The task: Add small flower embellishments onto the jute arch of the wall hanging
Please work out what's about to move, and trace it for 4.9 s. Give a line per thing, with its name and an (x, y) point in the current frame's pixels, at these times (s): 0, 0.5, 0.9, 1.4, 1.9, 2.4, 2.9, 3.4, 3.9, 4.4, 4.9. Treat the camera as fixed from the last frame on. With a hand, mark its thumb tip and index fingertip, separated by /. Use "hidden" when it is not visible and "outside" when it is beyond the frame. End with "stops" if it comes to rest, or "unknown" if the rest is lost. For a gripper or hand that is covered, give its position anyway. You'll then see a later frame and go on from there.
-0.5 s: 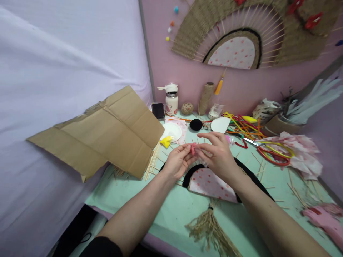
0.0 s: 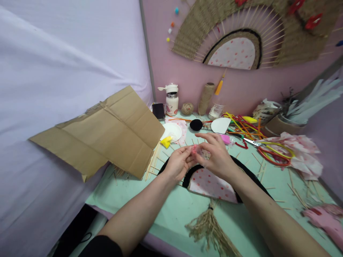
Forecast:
clear plastic bag of red clay: (194, 151) (194, 151) (197, 153) (199, 155) (207, 182) stops
left hand: (194, 145)/(195, 148) (193, 146)/(196, 148) (200, 150)/(200, 150) (197, 148)/(196, 148) (211, 179)/(212, 172) (202, 150)/(201, 155) (202, 153)/(199, 146) (199, 148)/(195, 144) (201, 149)/(197, 144) (206, 154)/(202, 157) (200, 159)/(201, 153)
right hand: (195, 151)/(195, 152) (195, 151)/(195, 153) (199, 152)/(197, 154) (204, 151)/(205, 153) (214, 144)/(212, 146) (200, 153)/(196, 150) (210, 147)/(207, 142) (230, 139)/(225, 135) (201, 154)/(195, 157) (204, 155)/(203, 156) (223, 154)/(221, 155)

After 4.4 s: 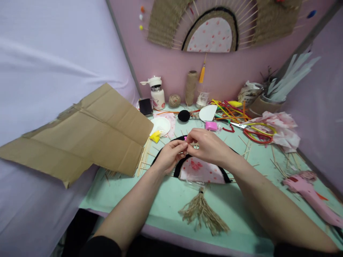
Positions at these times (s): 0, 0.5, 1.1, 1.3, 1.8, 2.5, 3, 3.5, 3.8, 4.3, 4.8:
clear plastic bag of red clay: (196, 171) (196, 171) (204, 172) (205, 170) (198, 168) (196, 172) (195, 170) (190, 175) stops
left hand: (190, 144)/(188, 148) (187, 150)/(187, 144) (206, 192)/(200, 176) (200, 171)/(195, 174) (193, 160)/(192, 165) (192, 159)/(192, 164) (192, 160)/(192, 164) (183, 142)/(190, 144) (168, 135)/(183, 132) (155, 131)/(178, 128) (153, 130)/(177, 127)
right hand: (190, 146)/(189, 146) (206, 142)/(205, 143) (213, 158)/(211, 162) (211, 161)/(209, 164) (204, 168)/(202, 171) (197, 166)/(195, 169) (199, 168)/(197, 170) (211, 155)/(204, 155) (184, 151)/(178, 140) (176, 163)/(168, 145) (175, 165)/(167, 144)

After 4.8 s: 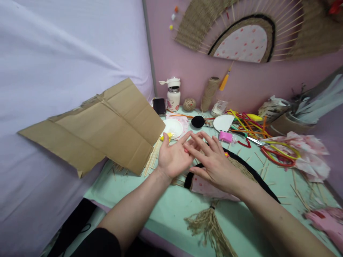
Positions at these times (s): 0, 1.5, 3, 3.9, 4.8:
small red clay piece: (186, 151) hidden hidden hidden (180, 157)
right hand: (186, 171)/(181, 148) (182, 186)/(179, 151) (187, 181)/(181, 153) (185, 184)/(179, 154) (189, 169)/(184, 147)

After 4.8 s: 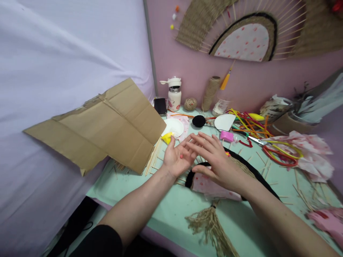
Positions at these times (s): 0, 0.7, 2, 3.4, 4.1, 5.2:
left hand: (173, 134)/(192, 132) (174, 135)/(197, 134) (157, 128)/(172, 125) stops
right hand: (190, 168)/(185, 146) (185, 159)/(184, 158) (191, 146)/(189, 148) (188, 148)/(186, 150) (188, 143)/(186, 146) (195, 153)/(187, 148)

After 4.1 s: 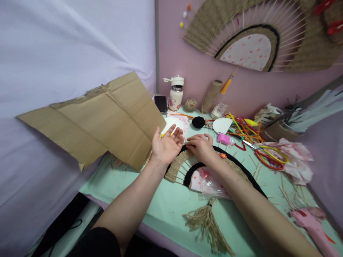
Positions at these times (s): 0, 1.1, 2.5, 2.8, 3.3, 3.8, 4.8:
left hand: (160, 126)/(174, 125) (161, 127)/(175, 125) (164, 127)/(175, 124) (165, 127)/(176, 125) (166, 127)/(175, 126) (179, 133)/(181, 133) (184, 147)/(187, 144)
right hand: (187, 143)/(185, 146) (194, 153)/(186, 147) (188, 146)/(187, 148) stops

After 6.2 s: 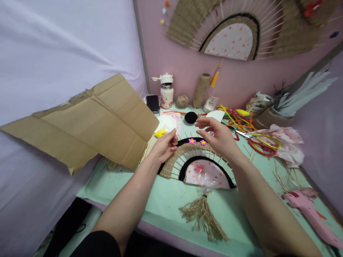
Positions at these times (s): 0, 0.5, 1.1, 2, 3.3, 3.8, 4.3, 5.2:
left hand: (180, 129)/(176, 137) (178, 128)/(175, 136) (179, 129)/(178, 134) (179, 142)/(183, 135) (179, 141)/(183, 134) (179, 140)/(183, 135) (179, 138)/(183, 134) (176, 140)/(183, 133)
right hand: (197, 131)/(196, 122) (198, 131)/(197, 126) (201, 137)/(198, 135) (216, 158)/(210, 159) (216, 159)/(210, 160) stops

